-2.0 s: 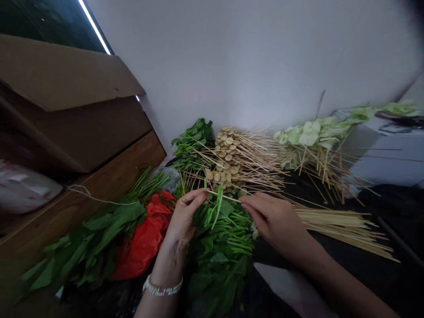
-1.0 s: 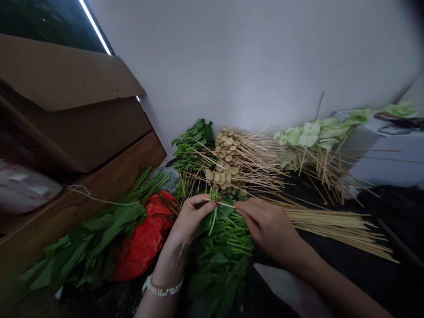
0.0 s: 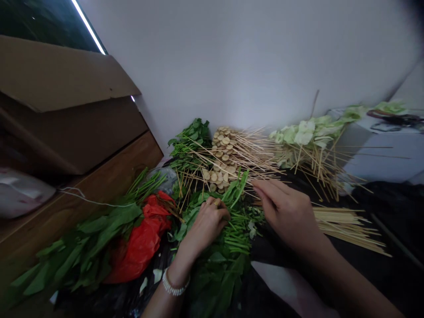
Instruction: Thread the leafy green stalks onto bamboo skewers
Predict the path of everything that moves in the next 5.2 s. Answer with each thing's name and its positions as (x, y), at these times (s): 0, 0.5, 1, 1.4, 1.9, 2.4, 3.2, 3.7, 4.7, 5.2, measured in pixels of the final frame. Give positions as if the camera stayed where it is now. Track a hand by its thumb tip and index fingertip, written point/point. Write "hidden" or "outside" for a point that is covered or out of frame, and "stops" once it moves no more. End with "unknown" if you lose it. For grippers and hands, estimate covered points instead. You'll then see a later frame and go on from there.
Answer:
bamboo skewer: (248, 184) (250, 182) (222, 197) (220, 198) (222, 201) (223, 204) (262, 173) (260, 175) (225, 200) (225, 199)
green stalk: (240, 189) (242, 188) (225, 211) (224, 211) (224, 213) (222, 217) hidden hidden hidden hidden
green stalk: (232, 188) (233, 188) (219, 210) (218, 211) (218, 213) (217, 215) hidden hidden hidden hidden
green stalk with large leaf: hidden (203, 204) (199, 215) (199, 216) (201, 216) (202, 219) (224, 177) (223, 183) (203, 228) (205, 227)
green stalk: hidden hidden hidden hidden hidden hidden hidden (211, 204) (200, 196) (201, 196)
left hand: (228, 221)/(230, 222) (208, 193)/(209, 192) (200, 192)/(199, 189) (201, 194)/(199, 190) (203, 196)/(201, 193) (204, 200)/(201, 199) (219, 206)/(225, 203) (222, 199)/(223, 199) (200, 193)/(202, 192) (200, 194)/(202, 191)
right hand: (258, 190)/(248, 187) (260, 188)/(251, 186) (243, 205)/(232, 206) (241, 207)/(232, 208) (243, 208)/(232, 210) (240, 212)/(233, 219) (272, 180)/(264, 177) (269, 182)/(260, 179) (241, 205)/(233, 209) (242, 204)/(234, 208)

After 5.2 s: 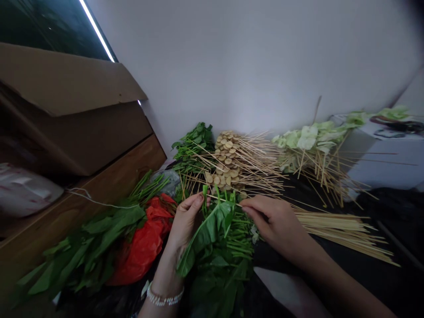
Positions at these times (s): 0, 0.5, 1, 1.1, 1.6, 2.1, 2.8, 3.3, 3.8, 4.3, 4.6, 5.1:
bamboo skewer: (229, 202) (229, 206) (254, 188) (271, 174) (267, 176) (262, 180) (230, 204) (230, 204) (230, 205) (254, 184) (279, 168) (268, 174)
green stalk with large leaf: (209, 230) (204, 233) (223, 205) (237, 184) (234, 191) (227, 197) (211, 227) (211, 228) (212, 226) (225, 202) (247, 175) (234, 191)
green stalk: (205, 199) (207, 202) (233, 186) hidden hidden hidden hidden hidden hidden hidden hidden hidden
green stalk: hidden hidden hidden hidden hidden (196, 195) (203, 192) (204, 193) (206, 195) (229, 181) (255, 159) (241, 168)
left hand: (205, 197)/(206, 194) (207, 200)/(206, 199) (201, 193)/(207, 190) (208, 197)/(209, 194) (217, 220)/(223, 217) (196, 192)/(195, 188) (204, 197)/(203, 192) (205, 198)/(204, 193) (207, 199)/(205, 196) (198, 194)/(202, 190) (210, 215)/(214, 211) (205, 204)/(208, 201)
right hand: (246, 208)/(238, 212) (243, 211)/(235, 215) (262, 192)/(254, 192) (278, 180)/(272, 178) (274, 182)/(267, 180) (271, 187)/(263, 184) (242, 208)/(235, 211) (242, 209)/(235, 212) (240, 210)/(234, 214) (261, 190)/(255, 192) (284, 175)/(279, 173) (275, 181)/(268, 182)

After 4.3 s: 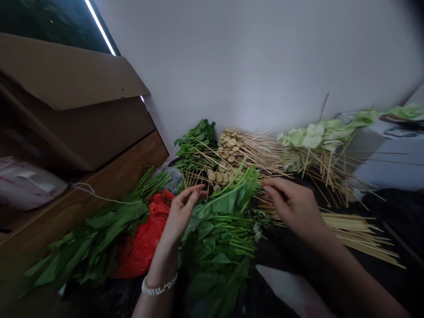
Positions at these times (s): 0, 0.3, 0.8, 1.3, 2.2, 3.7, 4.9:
bamboo skewer: (258, 182) (285, 165) (274, 172) (238, 198) (235, 201) (227, 199) (204, 144)
green stalk with large leaf: (229, 200) (251, 173) (238, 189) (214, 228) (212, 231) (189, 208) (194, 134)
green stalk: (233, 178) (260, 156) (246, 165) (216, 202) (215, 202) hidden hidden
green stalk: hidden hidden (198, 202) (205, 190) (207, 194) (183, 182) hidden
left hand: (202, 191)/(205, 187) (213, 212)/(217, 208) (208, 201)/(210, 198) (205, 193)/(205, 188) (208, 196)/(207, 191) (194, 190)/(194, 190) (173, 189)/(174, 185)
right hand: (266, 188)/(259, 189) (290, 173)/(284, 171) (281, 179)/(273, 180) (252, 202)/(245, 206) (247, 204)/(241, 208) (251, 208)/(242, 218) (208, 149)/(210, 147)

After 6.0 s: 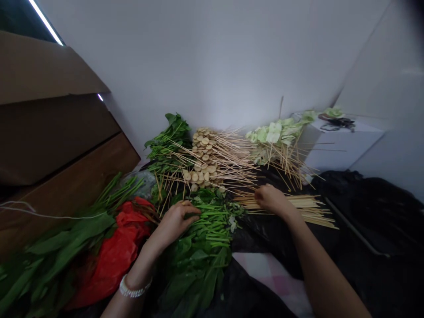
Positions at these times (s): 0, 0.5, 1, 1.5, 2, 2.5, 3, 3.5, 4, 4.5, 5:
bamboo skewer: hidden hidden (257, 189) (228, 195) (225, 200) (217, 192) (199, 199) (197, 201) (195, 203) (198, 208) (213, 184)
green stalk: hidden hidden (199, 196) (190, 201) (176, 206) (184, 198) (185, 200) (186, 202) (188, 203) (194, 206) (201, 189)
left hand: (199, 216)/(203, 214) (204, 217)/(205, 216) (189, 204)/(190, 202) (185, 203)/(181, 199) (177, 199)/(178, 195) (184, 201)/(186, 195) (185, 203)/(186, 197) (186, 204)/(187, 198) (189, 205)/(190, 200) (195, 211)/(194, 209) (198, 210)/(202, 203)
right hand: (260, 198)/(257, 201) (256, 195)/(253, 196) (259, 196)/(256, 197) (237, 200)/(228, 196) (233, 204)/(231, 205) (230, 197)/(220, 192) (210, 206)/(199, 197) (208, 208)/(198, 198) (208, 209)/(198, 200) (202, 213)/(200, 215) (218, 189)/(216, 188)

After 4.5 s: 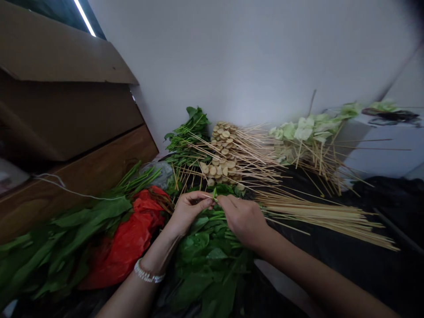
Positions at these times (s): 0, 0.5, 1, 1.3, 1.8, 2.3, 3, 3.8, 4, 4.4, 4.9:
bamboo skewer: (217, 200) (238, 173) (234, 177) (229, 179) (226, 181) (216, 189) (216, 193) (216, 198) (215, 197) (215, 197) (231, 177)
green stalk: (214, 196) (223, 177) (219, 183) (213, 183) (209, 183) (208, 196) (209, 199) (208, 203) (208, 201) (207, 201) (214, 190)
green stalk: hidden hidden (203, 196) (217, 192) (213, 189) (199, 189) (200, 191) (200, 196) (201, 196) (201, 196) (209, 189)
left hand: (215, 201)/(213, 200) (216, 203)/(221, 197) (209, 195)/(208, 195) (216, 199)/(214, 199) (209, 195)/(211, 191) (198, 188)/(200, 184) (202, 190)/(202, 186) (208, 197)/(206, 194) (210, 198)/(209, 197) (208, 196)/(209, 198) (197, 186)/(204, 183)
right hand: (222, 205)/(219, 208) (244, 178)/(239, 179) (240, 180)/(235, 183) (235, 183)/(228, 186) (232, 187)/(224, 188) (227, 195)/(221, 197) (227, 197)/(220, 200) (224, 201)/(216, 205) (223, 201)/(217, 205) (224, 201)/(219, 207) (238, 184)/(233, 189)

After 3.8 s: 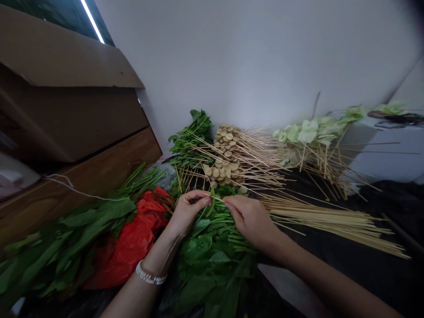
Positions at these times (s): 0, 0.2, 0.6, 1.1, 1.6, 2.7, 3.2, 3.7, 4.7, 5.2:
bamboo skewer: (219, 200) (219, 199) (218, 199) (235, 179) (244, 174) (222, 193) (222, 193) (222, 198) (234, 182) (223, 184)
green stalk: (211, 205) (212, 203) (211, 203) (218, 192) (226, 184) (216, 208) (216, 209) (213, 212) (222, 191) (217, 199)
green stalk: (204, 198) (205, 198) (205, 198) (213, 192) (221, 183) (212, 207) (212, 208) (210, 210) (218, 190) (213, 198)
green stalk: hidden hidden hidden hidden (212, 202) (202, 186) (204, 187) (205, 191) (215, 185) (211, 190)
green stalk: hidden hidden hidden hidden hidden hidden hidden hidden (215, 205) (198, 185)
left hand: (212, 199)/(210, 196) (214, 200)/(212, 199) (212, 198)/(212, 200) (201, 188)/(207, 185) (216, 202)/(218, 199) (204, 191)/(204, 184) (205, 192)/(204, 187) (210, 195)/(210, 193) (218, 209)/(222, 209) (200, 188)/(200, 182)
right hand: (227, 204)/(220, 208) (226, 203)/(220, 207) (228, 204)/(223, 209) (242, 186)/(237, 191) (250, 179)/(245, 185) (233, 198)/(229, 204) (234, 199)/(229, 205) (231, 202)/(226, 207) (242, 187)/(237, 193) (237, 192)/(234, 199)

